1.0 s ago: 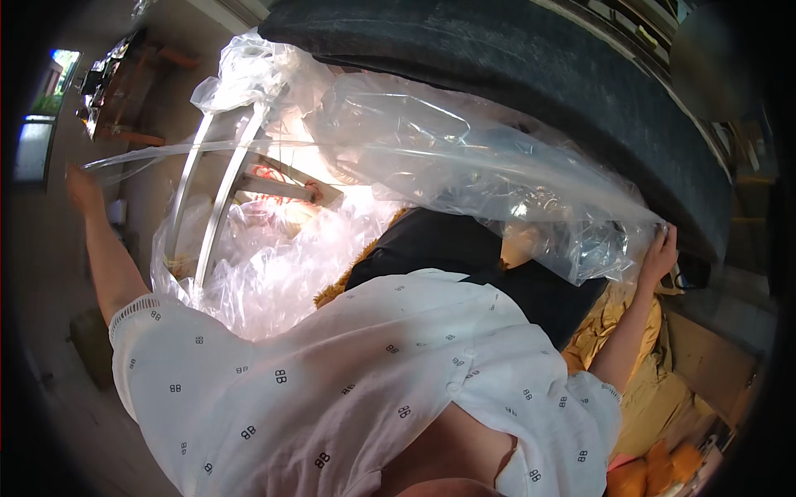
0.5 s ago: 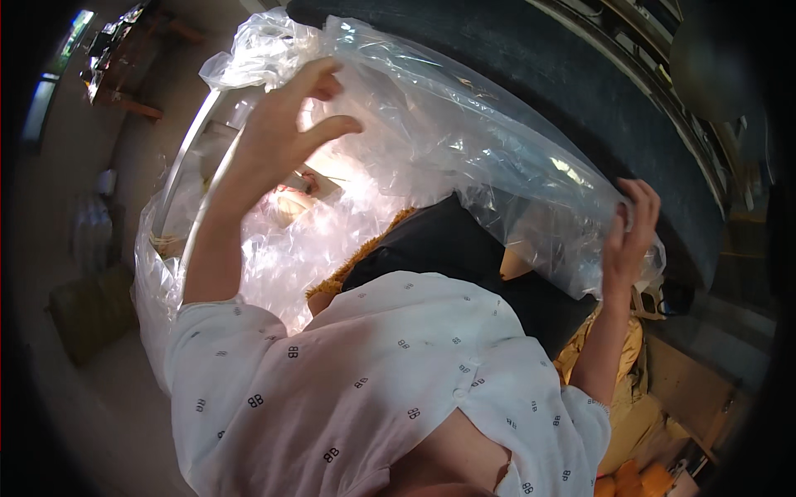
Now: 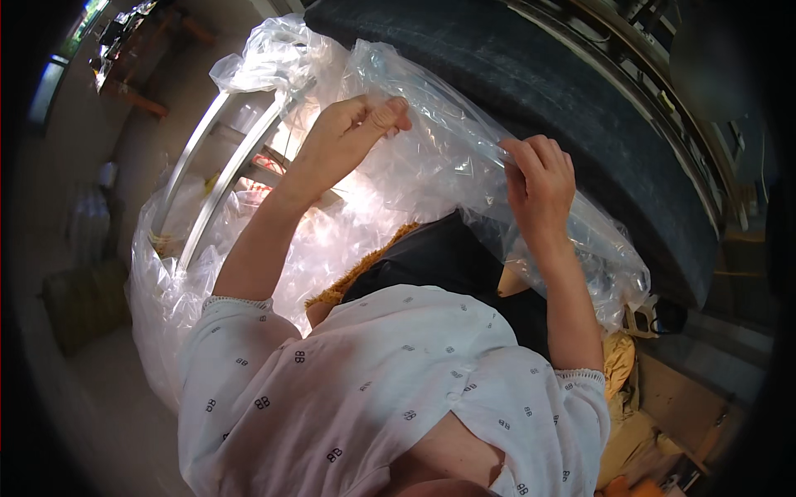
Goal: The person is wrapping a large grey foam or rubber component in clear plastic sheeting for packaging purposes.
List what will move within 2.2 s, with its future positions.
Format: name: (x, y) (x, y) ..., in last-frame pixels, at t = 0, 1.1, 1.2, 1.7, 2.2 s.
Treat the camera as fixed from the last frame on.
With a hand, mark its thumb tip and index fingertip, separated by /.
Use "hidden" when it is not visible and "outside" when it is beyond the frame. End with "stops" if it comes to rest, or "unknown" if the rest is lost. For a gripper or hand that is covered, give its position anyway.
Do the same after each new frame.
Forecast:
clear plastic sheet: (473, 159) (539, 171) (552, 195) (529, 225) (549, 218)
left hand: (389, 100)/(389, 126) (490, 85)/(485, 75) (481, 151)/(480, 140) (481, 227)/(461, 208) (477, 184)/(468, 159)
right hand: (514, 164)/(510, 147) (598, 206)/(606, 198) (513, 236)/(503, 217) (473, 255)/(466, 232) (501, 253)/(497, 252)

